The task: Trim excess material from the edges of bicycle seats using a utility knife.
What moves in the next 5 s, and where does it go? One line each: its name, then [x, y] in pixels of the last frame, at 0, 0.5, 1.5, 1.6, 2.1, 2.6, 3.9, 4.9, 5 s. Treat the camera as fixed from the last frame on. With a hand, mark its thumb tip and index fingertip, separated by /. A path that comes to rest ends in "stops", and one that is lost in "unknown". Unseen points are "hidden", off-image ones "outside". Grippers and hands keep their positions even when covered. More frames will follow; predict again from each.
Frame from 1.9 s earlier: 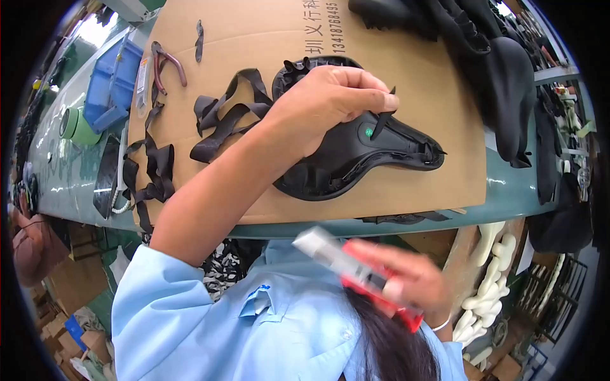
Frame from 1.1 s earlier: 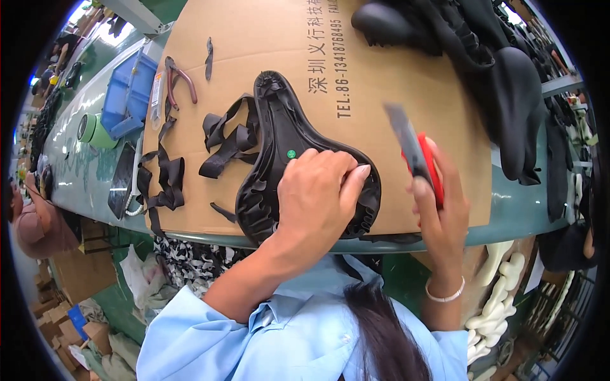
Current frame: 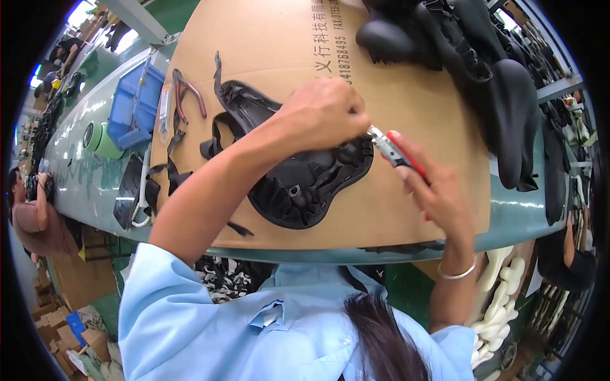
red utility knife: [398, 155] [370, 194] [412, 181] [396, 191] [402, 258] [415, 212] [439, 213] [392, 161] [382, 155]
black bicycle seat: [300, 167] [306, 154] [331, 217] [331, 236] [337, 238] [342, 225] outside hidden hidden
black bicycle seat: hidden hidden hidden hidden hidden hidden outside [333, 129] [334, 130]
black strip of seat cover: hidden [331, 104] [306, 135] [315, 130] [286, 108] [246, 70] [236, 82] stops
left hand: [362, 127]/[342, 120] [250, 4]/[279, 17] [294, 113]/[287, 153] [311, 112]/[316, 163] [151, 5]/[158, 39] [289, 127]/[279, 104] outside [371, 163]/[362, 160] [369, 161]/[362, 160]
right hand: [401, 176]/[394, 134] [374, 212]/[386, 171] [419, 193]/[408, 155] [411, 207]/[391, 170] [402, 281]/[413, 241] [382, 236]/[416, 200] [415, 213]/[431, 203] [382, 194]/[404, 160] [377, 190]/[397, 154]

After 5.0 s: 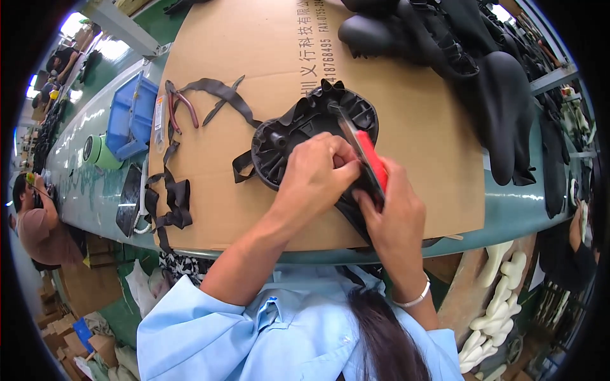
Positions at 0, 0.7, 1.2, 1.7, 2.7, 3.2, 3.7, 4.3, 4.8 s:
red utility knife: [367, 160] [390, 196] [389, 272] [374, 239] [361, 257] [380, 216] [398, 184] [365, 239] [391, 146]
black bicycle seat: [319, 138] [323, 147] [332, 164] [333, 156] [319, 198] [305, 187] [281, 171] [276, 178] [291, 175]
left hand: [356, 166]/[349, 165] [351, 180]/[340, 180] [320, 136]/[329, 132] [334, 196]/[333, 190] [363, 185]/[354, 183] [294, 121]/[292, 110] [342, 190]/[325, 189] [285, 182]/[292, 184] [343, 131]/[334, 121]
right hand: [364, 195]/[382, 159] [397, 215]/[403, 176] [385, 291]/[397, 257] [386, 265]/[383, 237] [367, 263]/[369, 226] [365, 224]/[374, 203] [390, 202]/[398, 169] [374, 262]/[370, 223] [398, 164]/[383, 126]

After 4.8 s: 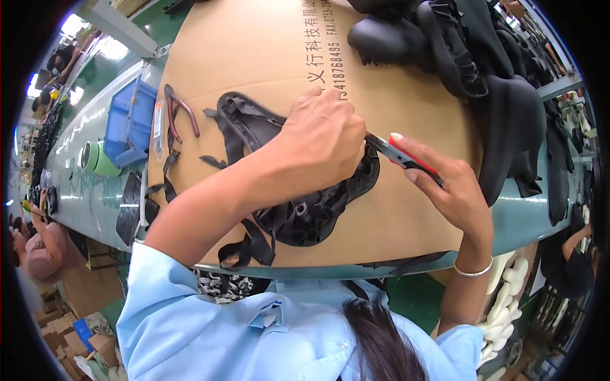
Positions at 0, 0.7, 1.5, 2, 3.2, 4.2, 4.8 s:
red utility knife: [405, 158] [380, 237] [404, 215] [394, 226] [399, 240] [501, 156] [441, 218]
black bicycle seat: [300, 186] [307, 200] [309, 175] [324, 261] [343, 259] [226, 29] outside
black strip of seat cover: hidden [340, 183] [307, 123] [308, 158] [351, 242] [213, 104] [315, 178]
left hand: [356, 140]/[346, 129] [348, 142]/[360, 115] [280, 106]/[289, 118] [268, 94]/[274, 133] [338, 241]/[333, 236] [185, 42]/[203, 34] outside
right hand: [411, 176]/[397, 137] [386, 257]/[392, 215] [407, 237]/[410, 196] [421, 255]/[400, 213] [414, 268]/[406, 225] [467, 159]/[498, 134] [422, 222]/[439, 206]

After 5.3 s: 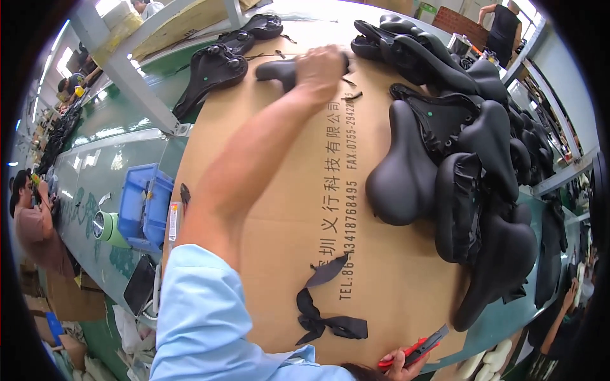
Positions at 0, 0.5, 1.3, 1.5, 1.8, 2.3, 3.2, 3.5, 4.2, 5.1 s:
red utility knife: [416, 351] [408, 354] [401, 350] [401, 348] [366, 343] outside [366, 369] [386, 376] [431, 348] [372, 359]
black bicycle seat: [297, 71] [202, 59] [322, 324] [320, 331] [315, 339] [317, 368] [320, 326] [319, 324] [326, 312] [325, 322]
left hand: [334, 69]/[334, 58] [195, 72]/[172, 66] [364, 328]/[340, 325] [354, 325]/[343, 325] [344, 333]/[334, 336] [340, 356]/[337, 354] [335, 344]/[335, 339] [336, 343]/[336, 338] [368, 324]/[365, 318] [381, 309]/[376, 304]
right hand: [396, 352]/[415, 340] [389, 353]/[411, 341] [385, 359]/[400, 342] [389, 359]/[405, 340] [370, 356]/[374, 339] outside/[389, 375] outside/[372, 370] outside/[376, 373] [426, 357]/[434, 334] [378, 358]/[378, 332]

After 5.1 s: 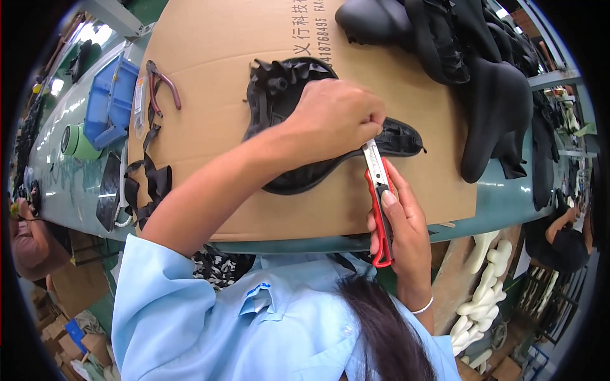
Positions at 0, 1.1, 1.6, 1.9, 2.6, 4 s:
red utility knife: [379, 200] [346, 113] [367, 186] [362, 219] [372, 155] [370, 186]
black bicycle seat: [310, 129] [297, 153] [287, 153] [285, 151] [280, 144] [295, 146]
black strip of seat cover: hidden hidden hidden hidden [338, 86] [327, 43]
left hand: [377, 126]/[369, 123] [299, 166]/[290, 161] [334, 175]/[328, 182] [311, 162]/[306, 174] [325, 25]/[329, 48] [283, 15]/[277, 65]
right hand: [387, 193]/[378, 166] [347, 138]/[349, 107] [389, 218]/[379, 171] [367, 254]/[368, 209] [372, 176]/[372, 132] [365, 214]/[379, 169]

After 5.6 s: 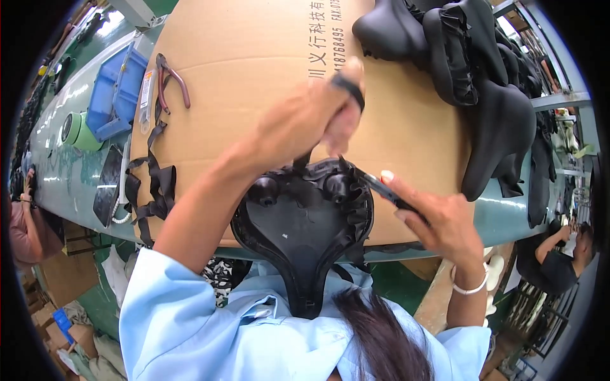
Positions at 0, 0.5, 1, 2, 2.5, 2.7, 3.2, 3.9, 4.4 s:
red utility knife: [385, 190] [388, 211] [356, 258] [447, 200] [424, 214] [422, 211] [419, 216] [407, 174] [401, 223]
black bicycle seat: [388, 31] [388, 31] [388, 31] [388, 31] [408, 8] outside [334, 151] [321, 149] [321, 154]
black strip of seat cover: [349, 90] [332, 184] [194, 136] [315, 246] stops
left hand: [344, 60]/[329, 117] [347, 200]/[322, 180] [175, 95]/[181, 105] [286, 130]/[312, 122] [377, 23]/outside outside [345, 144]/[330, 141] [360, 177]/[347, 179] [361, 189]/[351, 186]
right hand: [404, 217]/[390, 178] [400, 238]/[395, 192] [358, 279]/[371, 240] [431, 199]/[435, 190] [411, 215]/[411, 206] [410, 214]/[410, 205] [397, 226]/[414, 209] [391, 199]/[413, 161] [407, 240]/[403, 205]

